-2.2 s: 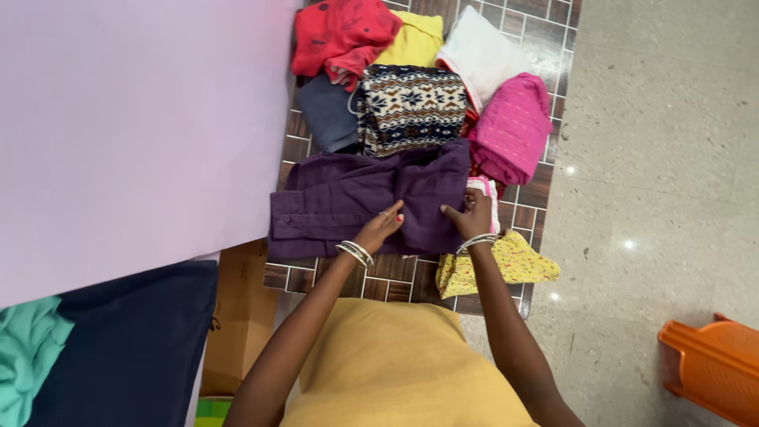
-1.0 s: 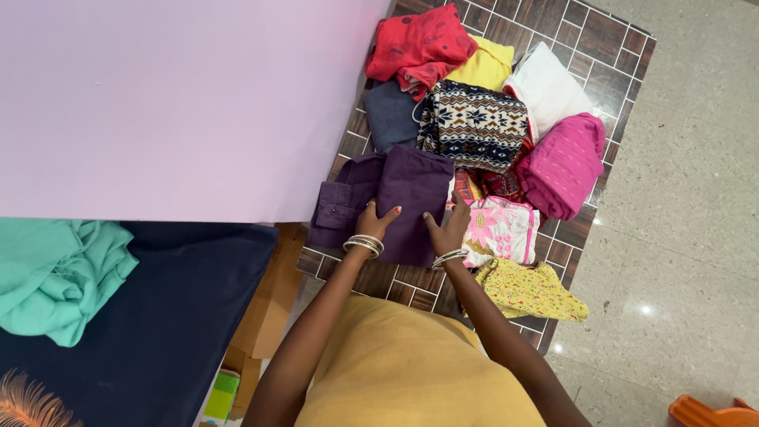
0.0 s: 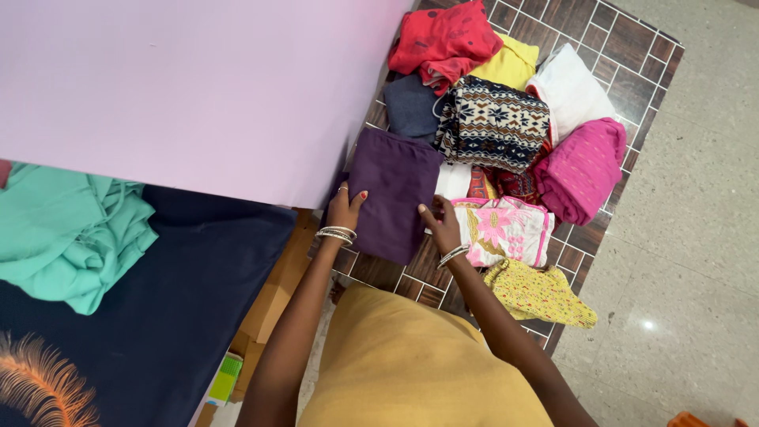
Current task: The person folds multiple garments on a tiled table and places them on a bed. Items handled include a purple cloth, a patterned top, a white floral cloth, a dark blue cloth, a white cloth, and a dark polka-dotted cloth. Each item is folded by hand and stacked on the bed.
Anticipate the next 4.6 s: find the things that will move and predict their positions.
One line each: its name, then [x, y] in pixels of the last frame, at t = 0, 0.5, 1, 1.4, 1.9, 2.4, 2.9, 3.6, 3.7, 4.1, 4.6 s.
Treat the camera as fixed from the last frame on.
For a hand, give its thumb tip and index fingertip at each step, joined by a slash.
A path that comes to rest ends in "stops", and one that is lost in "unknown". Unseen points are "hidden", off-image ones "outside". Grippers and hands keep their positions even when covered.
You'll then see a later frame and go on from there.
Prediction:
purple shirt: [393, 195] [366, 204] [366, 204] [366, 204] [366, 204] [366, 204] [366, 204] [361, 205] [360, 207] [369, 223] [378, 334]
left hand: [366, 192]/[347, 181] [391, 192]/[380, 163] [381, 212]/[368, 180] [382, 226]/[369, 196] [384, 216]/[372, 186] [376, 218]/[368, 191] unknown
right hand: [422, 207]/[434, 196] [386, 211]/[398, 178] [389, 197]/[396, 166] [389, 211]/[395, 181] [390, 201]/[399, 172] [380, 230]/[386, 204] [379, 232]/[387, 207] [398, 228]/[424, 203] [395, 217]/[427, 195] [396, 218]/[401, 204] [448, 291]/[448, 252]

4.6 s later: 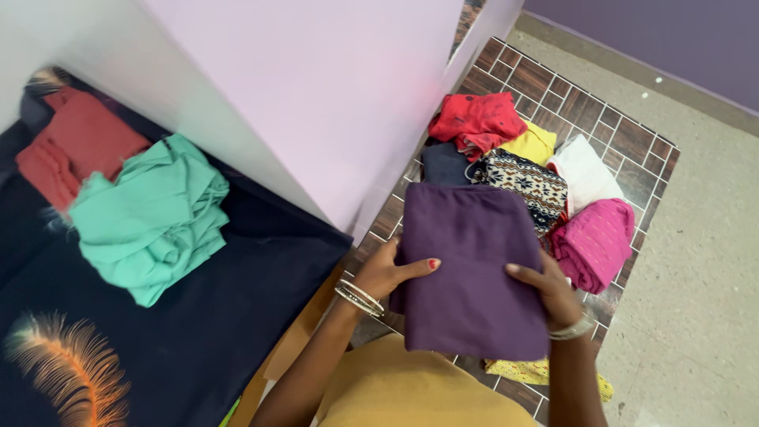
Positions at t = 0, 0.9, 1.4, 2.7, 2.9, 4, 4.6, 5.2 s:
purple shirt: [472, 270] outside outside outside stops
left hand: [433, 264]/[426, 241] outside/[165, 392] outside unknown
right hand: [511, 268]/[505, 242] [401, 366]/[387, 306] [99, 328]/[98, 282] outside outside outside outside [187, 258]/[158, 212]

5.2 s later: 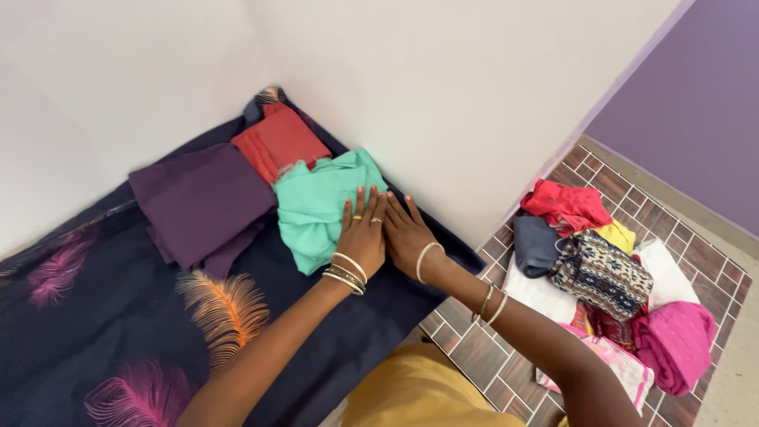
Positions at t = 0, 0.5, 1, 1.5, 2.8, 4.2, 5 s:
black, white and brown patterned garment: [602, 274] [602, 274] [602, 274] [602, 274] [550, 270] [558, 308] [594, 332]
left hand: [377, 232]/[380, 193] [412, 271]/[417, 231] [470, 308]/[479, 257] [578, 304]/[608, 278] [546, 253]/[538, 261] [508, 298]/[503, 288] [498, 308]/[492, 297]
right hand: [387, 241]/[377, 203] [421, 281]/[416, 241] [470, 307]/[467, 265] [587, 309]/[601, 272] [570, 311]/[567, 280] [688, 336]/[685, 324] outside

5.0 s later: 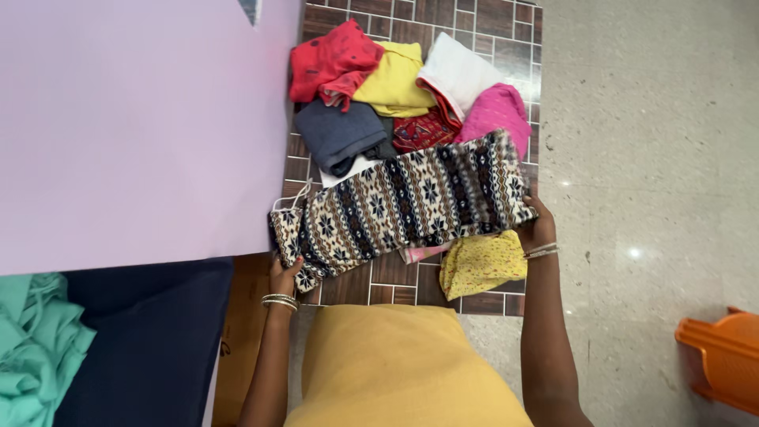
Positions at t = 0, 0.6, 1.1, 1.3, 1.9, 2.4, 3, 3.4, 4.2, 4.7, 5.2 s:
black, white and brown patterned garment: [401, 208] [394, 213] [404, 209] [404, 210] [408, 213] [401, 207] [385, 202] [386, 204] [379, 206] stops
left hand: [302, 258]/[294, 247] [298, 257]/[291, 250] [295, 259]/[286, 252] [294, 259]/[285, 253] [296, 256]/[281, 251] [383, 226]/[369, 190] [376, 233]/[365, 193] [377, 233]/[367, 193] [377, 237]/[370, 196] [377, 239]/[370, 199] [374, 245]/[370, 204]
right hand: [527, 198]/[520, 189] [522, 210]/[529, 192] [569, 188]/[560, 185] [553, 197]/[569, 197] [557, 210]/[571, 200] [513, 204]/[511, 203] [512, 174]/[517, 162] [505, 193]/[517, 192] [457, 199]/[471, 190] [492, 190]/[499, 182] [487, 195]/[498, 197]

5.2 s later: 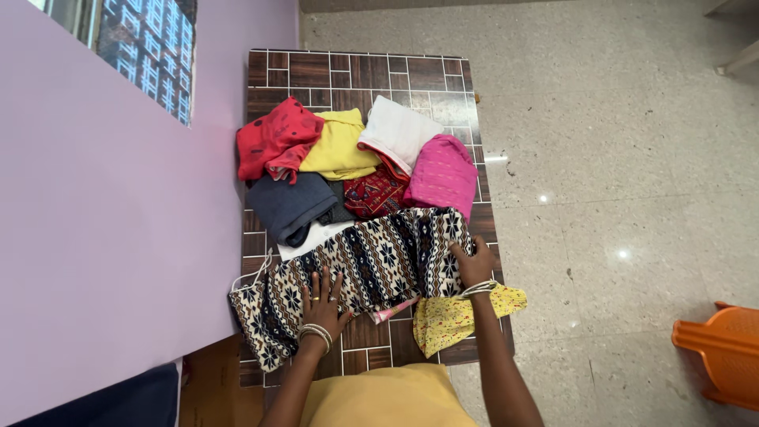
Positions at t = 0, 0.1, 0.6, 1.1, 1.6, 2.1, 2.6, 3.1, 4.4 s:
black, white and brown patterned garment: [353, 273] [350, 273] [331, 278] [323, 280] [324, 281] [305, 281] [277, 279] [266, 280] [284, 280]
left hand: [351, 313]/[339, 272] [348, 318]/[337, 276] [342, 326]/[333, 284] [340, 329]/[330, 287] [341, 327]/[330, 288] [311, 301]/[312, 287] [290, 292]/[285, 283] [248, 315]/[212, 313] [287, 297]/[273, 287]
right hand: [451, 243]/[463, 242] [450, 242]/[461, 243] [377, 263]/[395, 245] [355, 281]/[357, 248] [389, 257]/[406, 239] [347, 265]/[370, 230] [292, 290]/[282, 264] [303, 259]/[309, 229] [290, 285]/[318, 233]

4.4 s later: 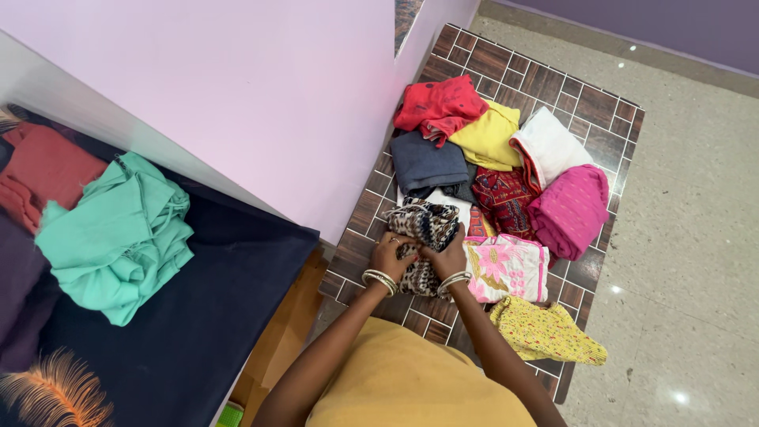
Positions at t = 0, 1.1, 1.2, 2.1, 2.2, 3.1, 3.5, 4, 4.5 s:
black, white and brown patterned garment: [421, 241] [394, 240] [396, 241] [405, 305] [371, 327] [47, 333] [52, 340] stops
left hand: [415, 256]/[409, 241] [389, 264]/[381, 250] [390, 265]/[384, 248] [307, 394]/[318, 313] outside/[252, 340] outside outside outside outside
right hand: [421, 248]/[464, 223] [413, 222]/[438, 211] [415, 226]/[436, 228] [460, 296]/[442, 289] [417, 317]/[403, 309] outside/[9, 326] outside outside outside

